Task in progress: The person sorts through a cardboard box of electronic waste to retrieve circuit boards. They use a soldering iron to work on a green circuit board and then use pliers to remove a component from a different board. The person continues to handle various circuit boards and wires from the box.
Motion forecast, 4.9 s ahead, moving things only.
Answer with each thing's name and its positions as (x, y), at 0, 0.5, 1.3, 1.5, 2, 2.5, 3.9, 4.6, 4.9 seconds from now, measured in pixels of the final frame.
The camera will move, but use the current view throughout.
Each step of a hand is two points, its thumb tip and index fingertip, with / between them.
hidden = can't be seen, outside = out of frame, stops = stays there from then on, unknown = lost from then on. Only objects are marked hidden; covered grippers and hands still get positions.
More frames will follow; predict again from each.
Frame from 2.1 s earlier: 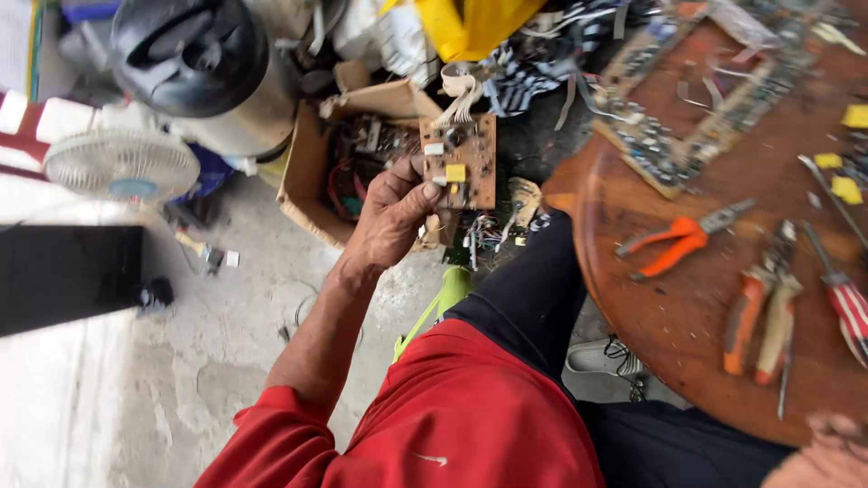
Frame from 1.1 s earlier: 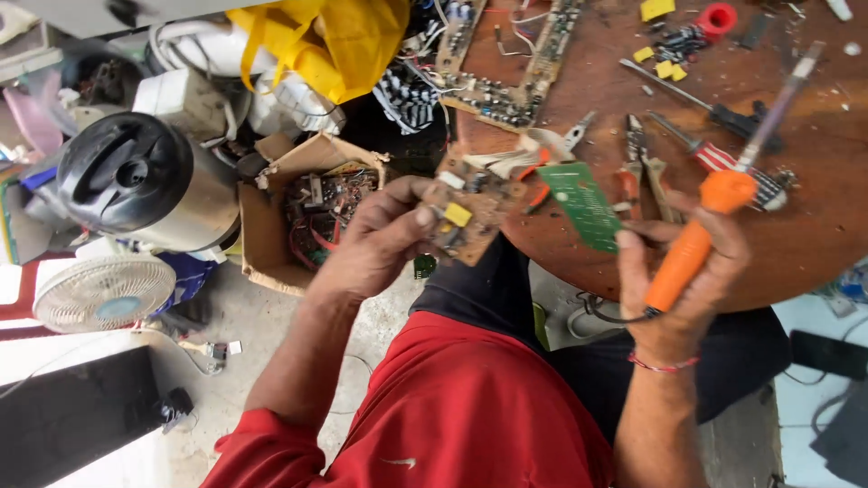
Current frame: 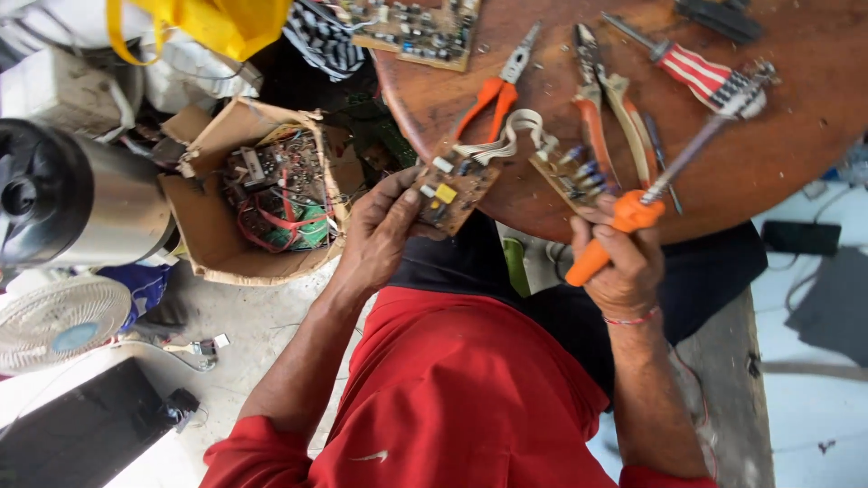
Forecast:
brown circuit board with yellow capacitors and ribbon cables: (452, 187) (445, 204) (444, 200) (440, 197) (445, 201) (427, 167) (372, 147) (372, 145) (374, 120)
tan circuit board with blue components and green underside: (572, 180) (597, 166) (589, 164) (586, 165) (579, 164) (566, 123) (566, 123) (533, 125) (574, 107)
orange-handled soldering iron: (636, 211) (667, 208) (665, 199) (666, 198) (654, 197) (764, 172) (846, 93) stops
left hand: (412, 191)/(427, 170) (416, 200)/(426, 185) (427, 205)/(419, 184) (425, 202)/(417, 183) (427, 204)/(425, 184) (400, 169)/(401, 134) (351, 156)/(345, 127) (347, 148)/(347, 113) (350, 123)/(349, 87)
right hand: (578, 219)/(601, 228) (583, 223)/(632, 222) (576, 217)/(632, 207) (572, 219)/(634, 204) (552, 227)/(621, 206) (679, 197)/(720, 175) (855, 187)/outside (517, 174)/(565, 69) (533, 164)/(585, 98)

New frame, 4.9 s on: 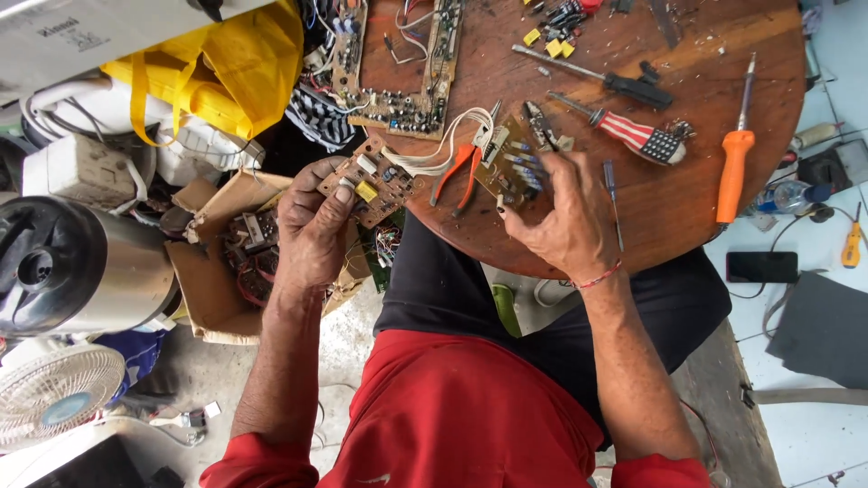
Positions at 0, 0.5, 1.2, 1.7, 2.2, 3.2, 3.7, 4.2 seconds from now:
brown circuit board with yellow capacitors and ribbon cables: (370, 183) (460, 165) hidden hidden hidden hidden hidden hidden
tan circuit board with blue components and green underside: (519, 164) (616, 194) (635, 216) (641, 224) (624, 225) (600, 271) (593, 264) (580, 257)
left hand: (350, 186)/(350, 159) (437, 164)/(439, 141) (565, 172)/(568, 150) (543, 230)/(556, 219) (516, 235)/(534, 224) (534, 245)/(542, 232) (535, 251)/(527, 247) (520, 249)/(517, 239)
right hand: (503, 211)/(538, 158) (566, 228)/(621, 195) (603, 225)/(633, 220) (597, 238)/(627, 217) (621, 227)/(621, 223) (597, 238)/(619, 264) (588, 226)/(593, 262) (574, 230)/(557, 214)

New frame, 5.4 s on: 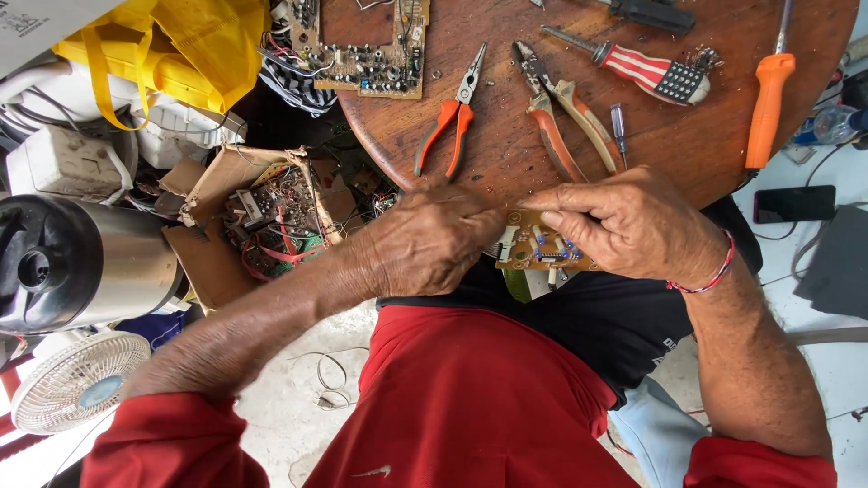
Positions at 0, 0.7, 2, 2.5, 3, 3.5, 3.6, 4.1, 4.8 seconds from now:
brown circuit board with yellow capacitors and ribbon cables: hidden hidden hidden hidden hidden hidden hidden (376, 220) (486, 187)
tan circuit board with blue components and green underside: (551, 240) (583, 194) (586, 179) (569, 212) (577, 150) (447, 88) (437, 77) (429, 83) (429, 83)
left hand: (488, 237)/(487, 236) (465, 141)/(464, 82) (521, 167)/(510, 182) (487, 218)/(490, 223) (290, 110)/(323, 161) outside/(29, 165) outside (124, 14)/(181, 38) (464, 182)/(468, 146)
right hand: (546, 218)/(526, 200) (595, 162)/(574, 140) (613, 148)/(604, 126) (563, 181)/(540, 170) (608, 121)/(592, 122) (455, 57)/(448, 52) (453, 51)/(447, 30) (424, 203)/(411, 161) (508, 204)/(524, 164)

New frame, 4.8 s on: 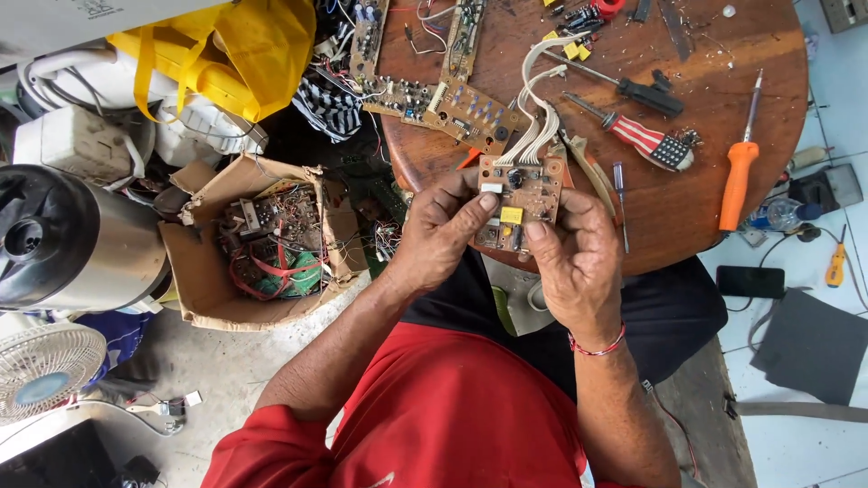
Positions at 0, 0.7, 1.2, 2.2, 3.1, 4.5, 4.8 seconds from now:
left hand: (503, 195)/(507, 168) (502, 180)/(521, 188) (510, 200)/(518, 179) (518, 204)/(533, 202) (495, 189)/(515, 176) (491, 197)/(505, 202) (489, 196)/(511, 195)
right hand: (536, 219)/(552, 189) (558, 217)/(556, 191) (557, 217)/(555, 192) (561, 218)/(560, 192) (508, 250)/(531, 193) (516, 232)/(528, 202) (518, 232)/(529, 203)

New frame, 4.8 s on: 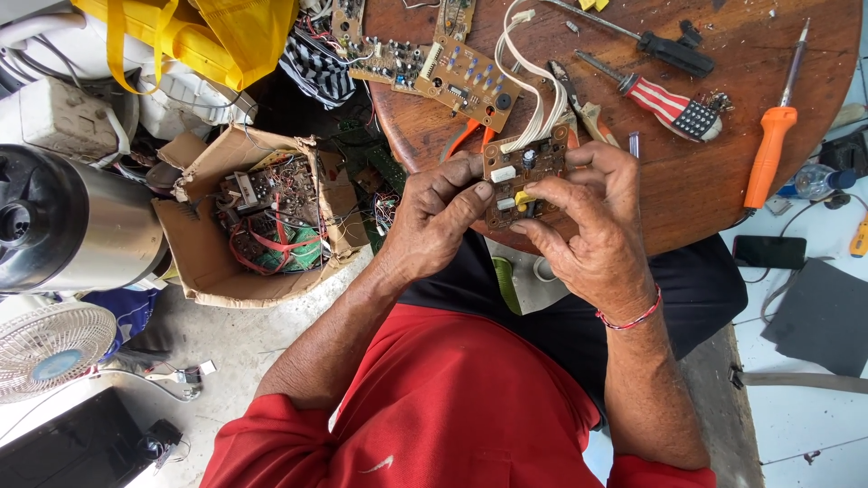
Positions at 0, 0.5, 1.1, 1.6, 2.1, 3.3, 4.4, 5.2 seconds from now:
brown circuit board with yellow capacitors and ribbon cables: (525, 180) (522, 169) (521, 172) (521, 172) (508, 178) (468, 175) (471, 178) (463, 161)
small screwdriver with clear blue handle: (633, 148) (633, 148) (633, 148) (633, 148) (633, 148) (633, 148) (633, 148) (685, 181)
left hand: (484, 184)/(510, 180) (483, 175)/(502, 161) (470, 195)/(501, 169) (482, 180)/(498, 147) (468, 161)/(516, 146) (457, 175)/(497, 153) (474, 175)/(486, 154) (408, 138)/(449, 113)
right hand: (518, 220)/(530, 189) (539, 207)/(565, 148) (549, 200)/(552, 164) (547, 202)/(552, 167) (485, 239)/(498, 206) (516, 236)/(517, 220) (490, 213)/(529, 156) (703, 169)/(709, 138)

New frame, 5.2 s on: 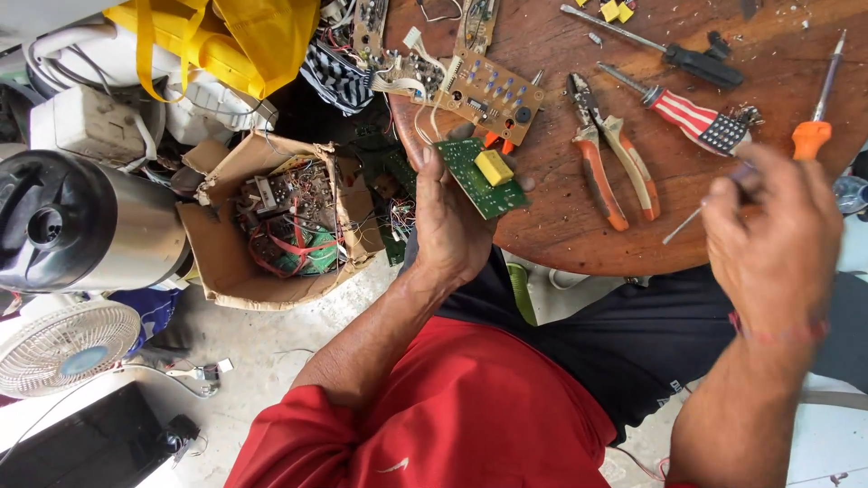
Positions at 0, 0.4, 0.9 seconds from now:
brown circuit board with yellow capacitors and ribbon cables: (483, 178) (462, 182) (440, 199)
small screwdriver with clear blue handle: (712, 201) (557, 278) (492, 269)
left hand: (428, 155)/(468, 130) (400, 162)/(435, 136) (395, 211)/(400, 150)
right hand: (730, 188)/(737, 156) (571, 324)/(596, 312) (495, 308)/(528, 313)

